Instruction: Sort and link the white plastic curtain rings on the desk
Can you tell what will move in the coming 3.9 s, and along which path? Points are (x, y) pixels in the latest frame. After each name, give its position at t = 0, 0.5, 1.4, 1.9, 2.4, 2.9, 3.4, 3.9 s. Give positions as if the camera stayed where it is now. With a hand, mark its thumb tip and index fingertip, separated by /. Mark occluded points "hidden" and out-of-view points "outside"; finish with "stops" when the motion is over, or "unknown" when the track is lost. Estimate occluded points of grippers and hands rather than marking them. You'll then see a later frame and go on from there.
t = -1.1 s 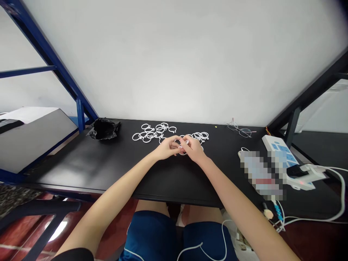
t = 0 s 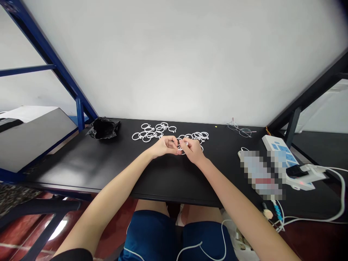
white plastic curtain ring: (179, 146) (183, 138) hidden hidden hidden hidden hidden hidden
white plastic curtain ring: hidden hidden (165, 140) (166, 141) (177, 147) (179, 145) (178, 144) (191, 138)
left hand: (179, 154)/(177, 147) (175, 141)/(173, 137) (163, 142)/(163, 142) (163, 140)/(161, 139) (177, 146)/(174, 143) (181, 151)/(182, 143) (180, 150)/(182, 142) (165, 146)/(170, 142)
right hand: (179, 142)/(182, 149) (183, 136)/(188, 140) (188, 138)/(191, 146) (187, 136)/(188, 143) (175, 146)/(175, 143) (177, 140)/(179, 142) (177, 140)/(179, 142) (190, 135)/(191, 136)

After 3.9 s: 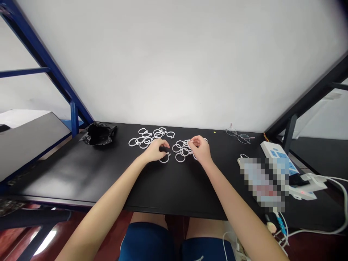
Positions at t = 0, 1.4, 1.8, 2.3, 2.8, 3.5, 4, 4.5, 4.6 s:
white plastic curtain ring: (164, 157) (177, 155) (177, 152) (177, 153) (176, 152) (178, 151) (186, 149) hidden hidden
white plastic curtain ring: hidden hidden hidden hidden hidden hidden (157, 142) (170, 143) (172, 144)
left hand: (163, 152)/(168, 149) (176, 150)/(178, 154) (178, 156)/(181, 145) (178, 157)/(182, 151) (177, 158)/(182, 150) (176, 158)/(179, 144) (158, 144)/(160, 142) (168, 147)/(171, 148) (171, 148)/(174, 149)
right hand: (189, 142)/(190, 142) (175, 152)/(177, 150) (177, 149)/(180, 148) (177, 148)/(178, 149) (177, 148)/(179, 150) (179, 146)/(181, 147) (181, 149)/(182, 149) (180, 145)/(181, 148) (180, 146)/(181, 146)

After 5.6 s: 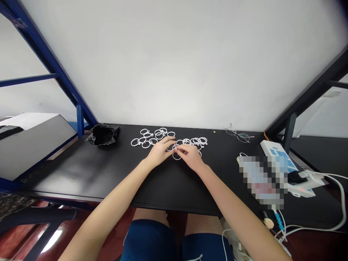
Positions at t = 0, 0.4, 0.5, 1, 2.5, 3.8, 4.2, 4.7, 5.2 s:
white plastic curtain ring: hidden hidden hidden hidden (153, 141) (155, 142) (158, 145) (168, 145) (176, 146)
left hand: (175, 150)/(177, 143) (175, 151)/(177, 141) (175, 152)/(178, 142) (176, 150)/(178, 143) (172, 149)/(176, 141) (160, 142)/(155, 139) (157, 142)/(156, 143) (170, 142)/(168, 143) (176, 148)/(176, 145)
right hand: (175, 150)/(173, 150) (177, 149)/(173, 149) (177, 149)/(174, 149) (178, 149)/(176, 148) (179, 148)/(178, 149) (180, 149)/(179, 150) (180, 149)/(179, 150) (177, 147)/(178, 145) (177, 146)/(178, 145)

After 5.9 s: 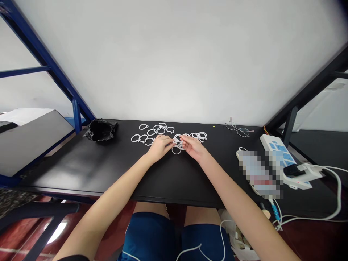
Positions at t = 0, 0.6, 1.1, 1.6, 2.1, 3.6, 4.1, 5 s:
white plastic curtain ring: (178, 139) (178, 138) (179, 138) (191, 133) hidden hidden hidden hidden
white plastic curtain ring: (149, 142) (149, 142) (149, 142) (150, 139) (151, 137) (173, 142) (173, 143) (186, 137)
left hand: (176, 144)/(175, 144) (175, 143)/(175, 145) (176, 143)/(176, 145) (162, 138)/(160, 135) (155, 136)/(155, 137) (173, 138)/(166, 139) (174, 140)/(167, 139) (157, 133)/(158, 132)
right hand: (181, 136)/(181, 136) (181, 135)/(182, 135) (182, 135)/(182, 134) (186, 136)/(186, 137) (185, 139)/(184, 140) (170, 150)/(171, 144) (170, 151)/(175, 148) (184, 139)/(189, 130)

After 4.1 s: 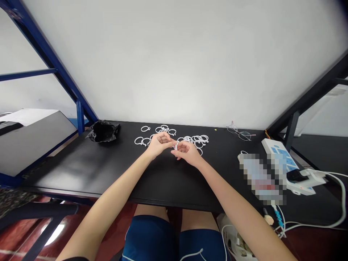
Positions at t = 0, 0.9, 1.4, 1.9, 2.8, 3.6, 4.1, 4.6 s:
white plastic curtain ring: (176, 146) (188, 140) hidden hidden hidden hidden hidden hidden
white plastic curtain ring: hidden (155, 136) (159, 138) (175, 144) (174, 147) (175, 151) stops
left hand: (176, 143)/(169, 142) (159, 136)/(160, 134) (159, 140)/(162, 140) (178, 146)/(175, 142) (179, 152)/(178, 147) (179, 154)/(180, 149) (172, 156)/(172, 156) (172, 155)/(170, 156)
right hand: (172, 154)/(177, 151) (186, 142)/(191, 133) (181, 144)/(182, 139) (180, 145)/(177, 143) (176, 147)/(175, 147) (175, 148)/(185, 158) (170, 151)/(178, 161) (169, 152)/(177, 161)

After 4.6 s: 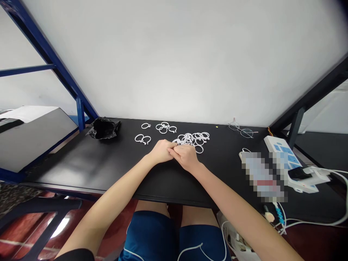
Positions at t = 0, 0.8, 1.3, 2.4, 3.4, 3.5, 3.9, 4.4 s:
white plastic curtain ring: (139, 138) (139, 138) (140, 139) (157, 138) (179, 144) (179, 143) (178, 147) (177, 149)
white plastic curtain ring: (146, 139) (147, 140) (147, 140) (162, 143) (152, 141) stops
left hand: (173, 152)/(170, 153) (164, 134)/(163, 133) (149, 133)/(146, 131) (158, 142)/(161, 139) (178, 146)/(177, 145) (178, 147)/(178, 146) (180, 139)/(181, 147) (181, 141)/(182, 146)
right hand: (170, 149)/(177, 158) (199, 130)/(203, 140) (201, 136)/(206, 142) (202, 130)/(208, 142) (175, 146)/(185, 151) (177, 144)/(187, 153) (180, 143)/(184, 154) (178, 143)/(183, 155)

